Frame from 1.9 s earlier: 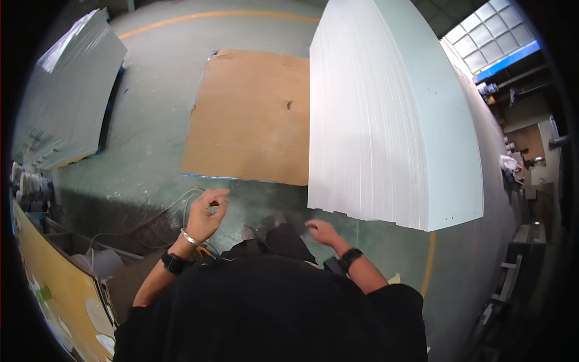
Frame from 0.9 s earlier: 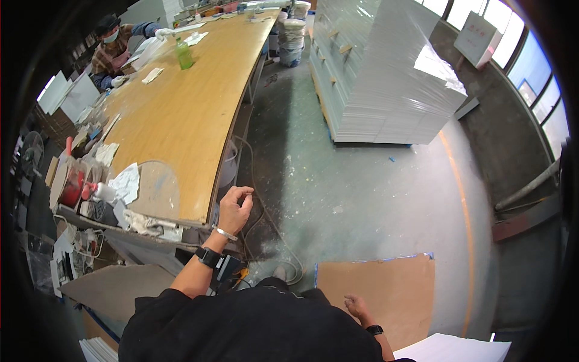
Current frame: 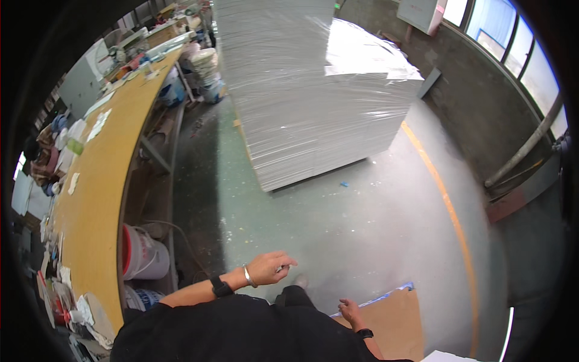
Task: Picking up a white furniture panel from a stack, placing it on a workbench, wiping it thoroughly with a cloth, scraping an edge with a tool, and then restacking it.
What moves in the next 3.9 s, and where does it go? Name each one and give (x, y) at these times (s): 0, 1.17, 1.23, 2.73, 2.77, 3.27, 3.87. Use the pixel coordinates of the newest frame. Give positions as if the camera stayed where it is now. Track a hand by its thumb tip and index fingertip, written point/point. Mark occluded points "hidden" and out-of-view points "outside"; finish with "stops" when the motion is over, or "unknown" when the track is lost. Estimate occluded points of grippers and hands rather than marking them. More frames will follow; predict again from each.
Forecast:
long white panel with rectangular cutout: (357, 50) (357, 50) (357, 50) (369, 47) (369, 45) (378, 33) (393, 39)
clear plastic stretch wrap: (312, 113) (312, 113) (312, 113) (362, 118) (361, 118) (373, 109) (342, 81)
left hand: (286, 268)/(294, 265) (373, 85)/(365, 71) (375, 86)/(366, 72) (371, 94)/(367, 98) (370, 96)/(366, 99) (377, 96)/(373, 98) (388, 78)/(380, 75)
right hand: (339, 305)/(339, 300) (386, 53)/(383, 48) (370, 53)/(366, 46) (391, 68)/(391, 72) (390, 67)/(390, 71) (379, 49)/(377, 53) (395, 65)/(389, 67)

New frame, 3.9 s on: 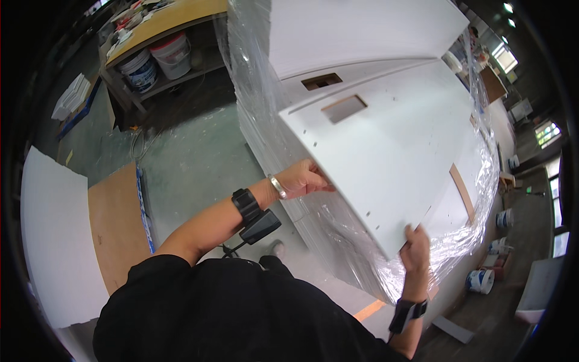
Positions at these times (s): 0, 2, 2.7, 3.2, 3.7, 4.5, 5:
long white panel with rectangular cutout: (398, 127) (385, 149) (205, 90) (54, 130) (77, 104) (163, 70) (202, 48)
left hand: (330, 184)/(343, 172) (215, 210)/(213, 202) (114, 261)/(115, 244) (108, 328)/(111, 319) (94, 316)/(100, 312) (73, 158)/(81, 163) (95, 96)/(100, 107)
right hand: (409, 223)/(405, 213) (460, 170)/(445, 163) (478, 132)/(455, 92) (85, 78)/(84, 80) (112, 99)/(108, 103) (223, 64)/(221, 64) (249, 55)/(249, 56)

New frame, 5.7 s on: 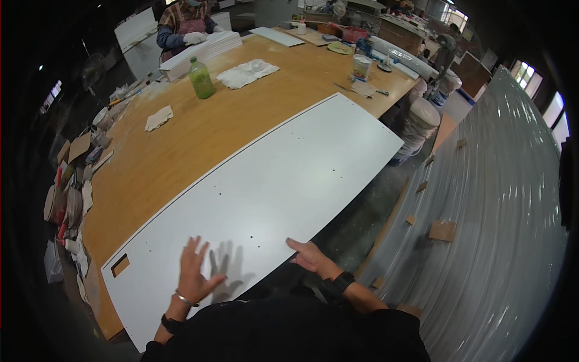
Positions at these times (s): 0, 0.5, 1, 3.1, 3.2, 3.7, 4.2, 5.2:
long white panel with rectangular cutout: (253, 208) (258, 179) (242, 144) (194, 117) (197, 115) (186, 133) (214, 116) (184, 156)
left hand: (221, 278)/(206, 244) (225, 279)/(232, 251) (135, 201)/(137, 180) (130, 100)/(120, 99) (133, 101)/(118, 102) (138, 107)/(122, 112) (115, 126)/(105, 130) (131, 124)/(109, 147)
right hand: (288, 238)/(282, 240) (313, 193)/(302, 194) (447, 147)/(440, 143) (400, 306)/(396, 304) (402, 308)/(397, 307) (362, 282)/(358, 282) (351, 115)/(345, 117) (322, 61)/(321, 62)

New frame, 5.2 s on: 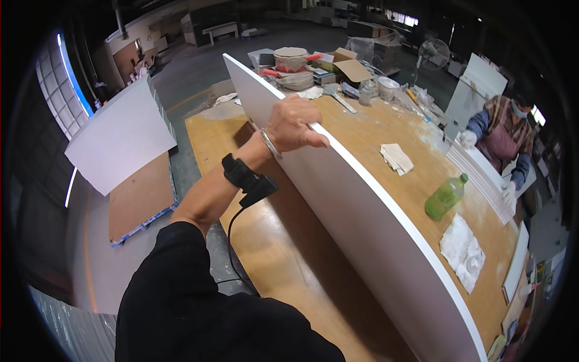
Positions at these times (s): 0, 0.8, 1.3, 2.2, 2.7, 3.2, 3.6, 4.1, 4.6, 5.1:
long white panel with rectangular cutout: (348, 213) (308, 228) (314, 263) (337, 283) stops
beige wiping cloth: outside outside outside outside outside (431, 338) outside outside (429, 336) (422, 305)
left hand: (331, 149)/(306, 126) (346, 177)/(323, 167) (335, 182)/(334, 175) (377, 256)/(376, 231) (378, 260)/(378, 235) (385, 265)/(384, 242) (388, 265)/(389, 243) (373, 262)/(383, 243) stops
right hand: (466, 355)/(469, 351) outside/(433, 361) outside outside outside (421, 335)/(439, 330) outside outside (420, 325)/(436, 322) (413, 297)/(427, 292)

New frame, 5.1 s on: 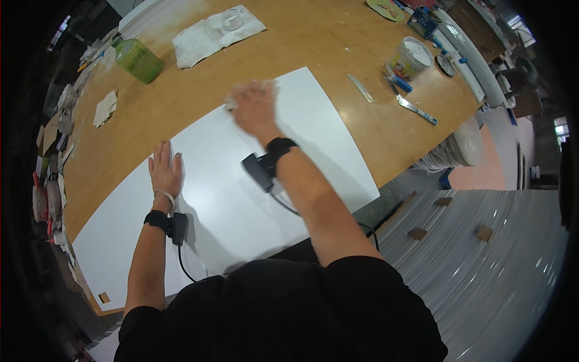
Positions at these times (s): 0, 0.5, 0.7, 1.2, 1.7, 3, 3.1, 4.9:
beige wiping cloth: (250, 98) (417, 200) (273, 182) (275, 83) (254, 89) (355, 174) (357, 175) (310, 136)
left hand: (179, 155)/(168, 141) (183, 153)/(170, 139) (186, 152)/(173, 138) (187, 155)/(180, 142) (126, 242)/(118, 242) (123, 304)/(129, 309) (123, 303)/(129, 307) unknown
right hand: (235, 109)/(237, 89) (401, 199)/(408, 187) (273, 197)/(262, 175) (267, 93)/(269, 72) (242, 97)/(248, 79) (339, 170)/(356, 153) (342, 171)/(359, 154) (293, 155)/(289, 132)

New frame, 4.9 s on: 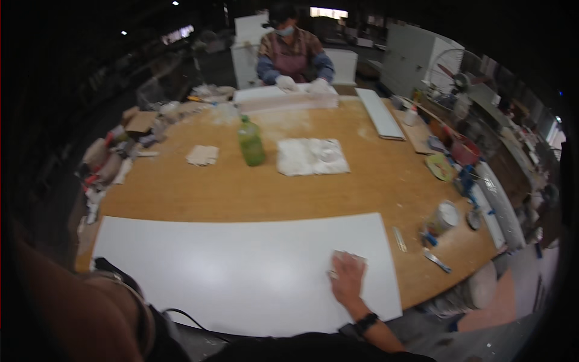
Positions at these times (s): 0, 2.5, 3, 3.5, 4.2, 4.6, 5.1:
beige wiping cloth: (346, 266) (301, 272) (375, 235) (307, 223) (254, 257) (381, 305) (275, 234)
right hand: (328, 275)/(333, 258) (289, 281)/(297, 260) (356, 236)/(371, 225) (296, 230)/(301, 214) (254, 266)/(251, 247) (370, 303)/(387, 293) (265, 240)/(270, 223)

